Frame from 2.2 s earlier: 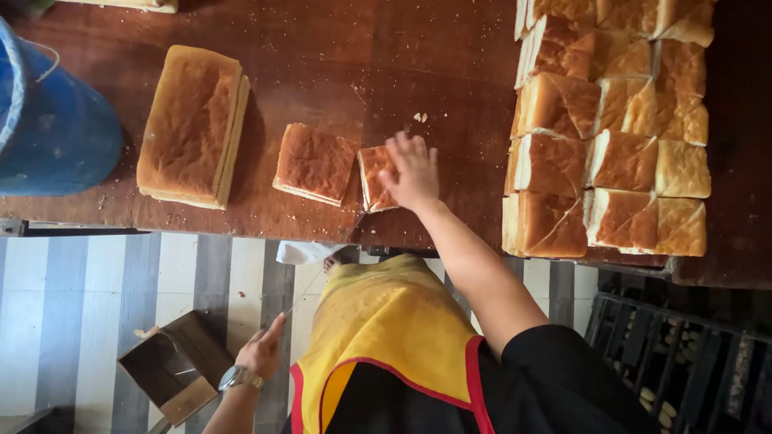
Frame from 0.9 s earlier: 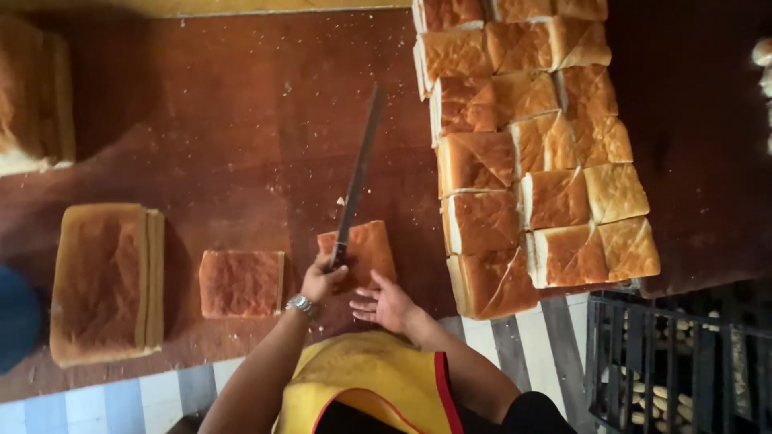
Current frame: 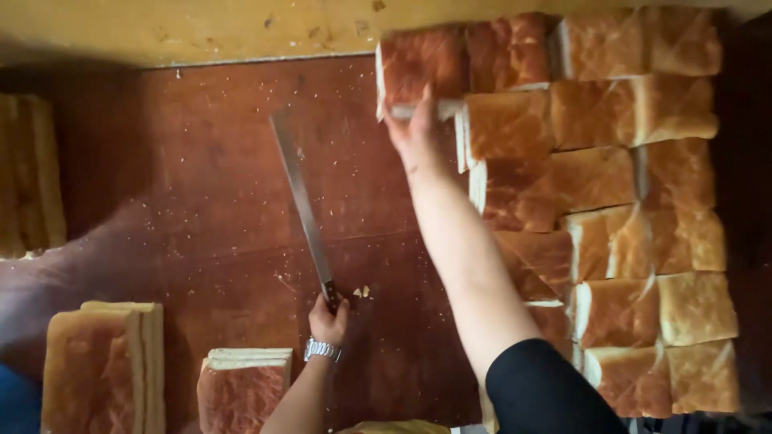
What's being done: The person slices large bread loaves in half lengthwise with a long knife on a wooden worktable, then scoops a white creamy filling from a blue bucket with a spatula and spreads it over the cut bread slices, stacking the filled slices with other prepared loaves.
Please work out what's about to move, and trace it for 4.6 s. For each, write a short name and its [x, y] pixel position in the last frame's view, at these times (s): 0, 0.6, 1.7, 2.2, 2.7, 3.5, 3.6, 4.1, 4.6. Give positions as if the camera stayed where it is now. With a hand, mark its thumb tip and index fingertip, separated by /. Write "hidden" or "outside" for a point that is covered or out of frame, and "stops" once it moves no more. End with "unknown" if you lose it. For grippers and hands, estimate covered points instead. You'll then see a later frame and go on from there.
long bread knife: [304, 215] [310, 225] [224, 417] outside outside outside outside [225, 404] [241, 414]
square stack of bread slices: [422, 70] [379, 92] stops
square stack of bread slices: [245, 392] [245, 392] [254, 379] [243, 403] [228, 413] [238, 406] stops
left hand: [343, 299]/[339, 299] [342, 320]/[337, 315] outside outside outside outside outside outside outside
right hand: [429, 85]/[411, 84] [339, 308]/[334, 296] [273, 391]/[290, 357] [247, 394]/[250, 374] [224, 407]/[227, 370] [241, 390]/[245, 362] [240, 393]/[247, 363] [242, 400]/[246, 368] [242, 403]/[244, 372]

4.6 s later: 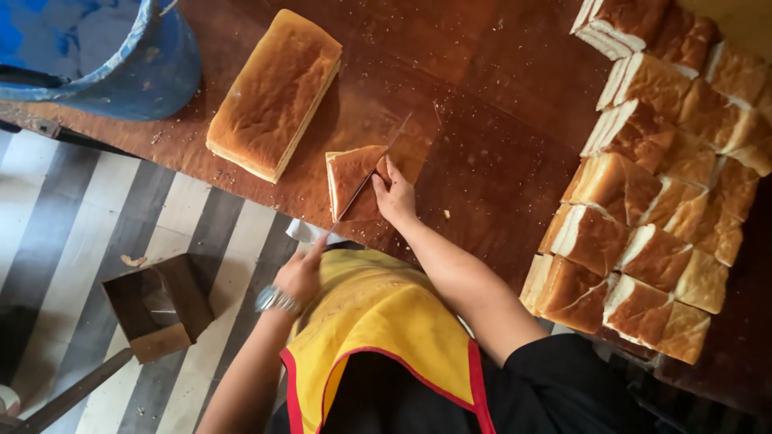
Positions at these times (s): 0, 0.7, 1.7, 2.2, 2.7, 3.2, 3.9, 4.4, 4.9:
long bread knife: [362, 187] [317, 254] [376, 174] [365, 188] [301, 269] [360, 201] [381, 82] [475, 64] [455, 93]
square stack of bread slices: [359, 182] [367, 185] [366, 183] [364, 183] [356, 188] [363, 188] [352, 177] [472, 152] [585, 68]
left hand: [312, 263]/[324, 236] [287, 309]/[297, 279] [325, 255]/[336, 223] [320, 263]/[331, 234] [260, 335]/[271, 308] [307, 264]/[316, 237] [342, 179]/[343, 179] [445, 151]/[449, 146] [435, 174]/[434, 167]
right hand: [375, 175]/[388, 152] [345, 203]/[341, 169] [346, 200]/[338, 169] [346, 201]/[336, 170] [340, 203]/[330, 172] [390, 204]/[391, 201] [368, 206]/[359, 220] [483, 160]/[459, 152] [598, 73]/[571, 78]

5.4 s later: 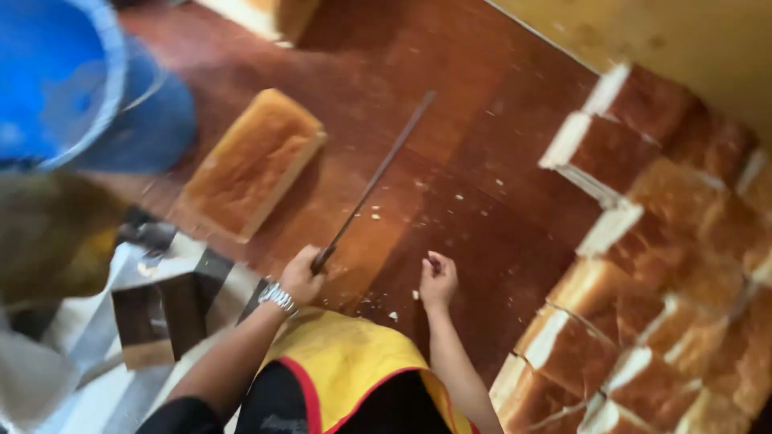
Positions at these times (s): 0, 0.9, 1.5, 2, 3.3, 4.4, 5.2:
long bread knife: [374, 181] [227, 146] [321, 151] [281, 168] [318, 283] [307, 297] [304, 308]
rectangular layered bread loaf: [255, 164] [220, 186] [301, 271] [310, 279] [314, 275] [320, 270] [323, 272]
left hand: [323, 269]/[319, 262] [207, 259]/[209, 253] [258, 244]/[262, 242] [255, 268]/[263, 235] [262, 356]/[272, 329] [253, 371]/[265, 345] [255, 382]/[271, 343]
right hand: [426, 261]/[430, 254] [259, 136]/[269, 115] [353, 305]/[363, 289] [364, 303]/[371, 290] [360, 294]/[400, 288] [329, 284]/[347, 256] [319, 281]/[322, 252]

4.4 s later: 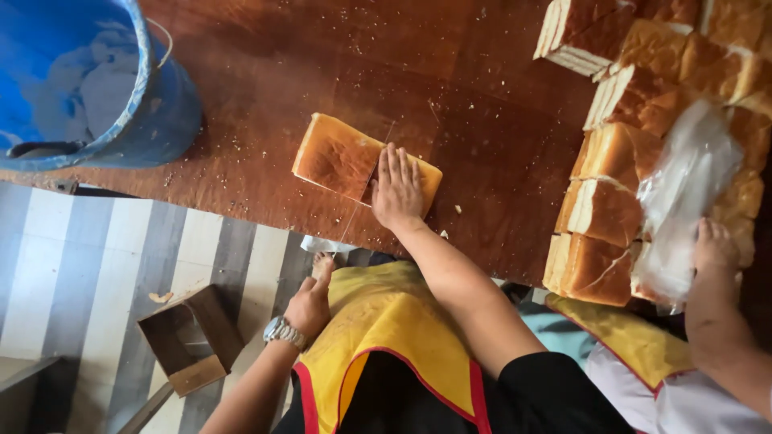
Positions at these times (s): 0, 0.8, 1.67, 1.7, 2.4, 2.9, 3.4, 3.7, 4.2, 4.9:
long bread knife: [357, 205] [354, 221] [385, 157] [385, 156] [340, 236] [358, 189] [386, 193] [382, 202] [410, 176] [392, 188]
left hand: [325, 289]/[331, 259] [329, 302]/[333, 261] [363, 238]/[360, 205] [368, 233]/[362, 201] [315, 298]/[319, 273] [332, 262]/[332, 232] [330, 261]/[339, 237] [327, 265]/[337, 242] [350, 235]/[365, 207] [330, 251]/[350, 219]
right hand: [376, 184]/[388, 149] [367, 181]/[362, 152] [367, 180]/[363, 149] [367, 179]/[363, 148] [413, 190]/[448, 170] [422, 192]/[428, 173] [413, 190]/[415, 184] [412, 185]/[434, 159] [409, 185]/[432, 158] [406, 183]/[427, 158]

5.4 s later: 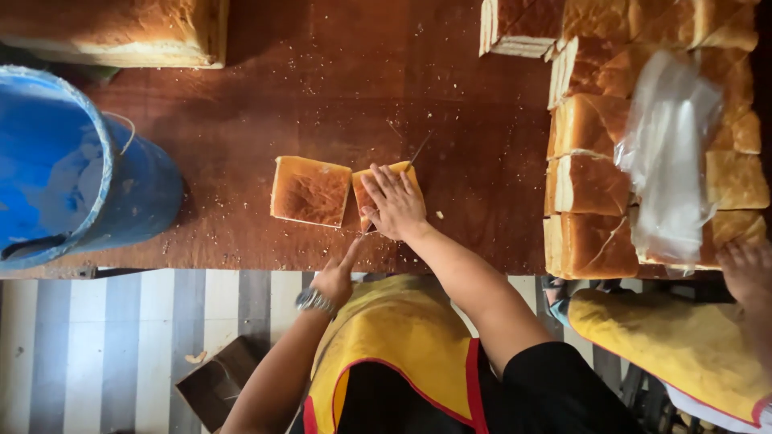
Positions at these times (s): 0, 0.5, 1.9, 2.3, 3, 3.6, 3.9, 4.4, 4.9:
long bread knife: [386, 195] [393, 190] [345, 265] [378, 206] [384, 127] [403, 79] [436, 65] [357, 157] [318, 199]
square half of layered loaf: [387, 197] [391, 190] [387, 196] [388, 189] [376, 202] [457, 148] [509, 70] [528, 57] [528, 57]
left hand: [345, 273]/[356, 238] [356, 263]/[363, 227] [304, 343]/[312, 310] [344, 275]/[350, 248] [362, 213]/[354, 207] [414, 157]/[417, 154] [435, 152]/[438, 148] [366, 253]/[358, 253] [324, 293]/[312, 280]
right hand: [363, 208]/[366, 175] [367, 205]/[364, 174] [367, 204]/[363, 173] [406, 179]/[416, 176] [390, 214]/[403, 218] [451, 169]/[437, 178] [498, 92]/[489, 99] [437, 147]/[440, 136] [341, 181]/[343, 159]

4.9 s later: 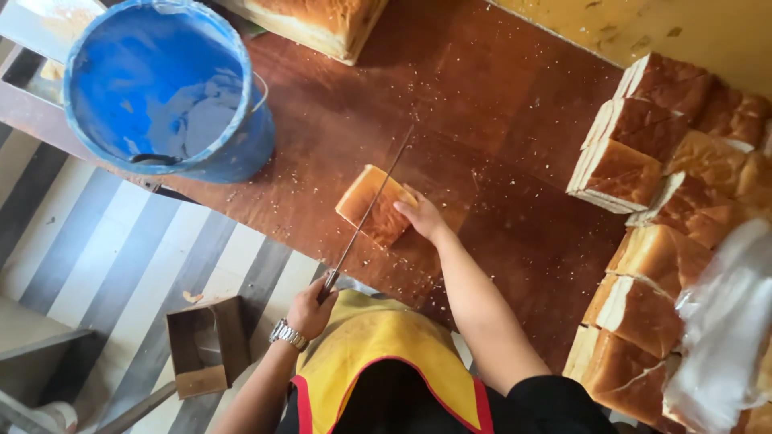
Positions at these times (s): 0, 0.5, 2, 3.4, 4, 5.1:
long bread knife: [368, 210] [349, 225] [343, 241] [367, 211] [384, 201] [368, 229]
square half of layered loaf: [378, 205] [350, 217] [351, 219] [354, 212] [356, 208] [361, 221]
left hand: [335, 293]/[331, 277] [302, 292]/[307, 268] [300, 311]/[307, 284] [323, 271]/[335, 245] [343, 263]/[350, 236] [319, 281]/[332, 259]
right hand: [394, 203]/[405, 184] [371, 223]/[401, 197] [372, 211]/[386, 187] [338, 219]/[347, 185] [342, 217]/[351, 182] [390, 238]/[405, 228]

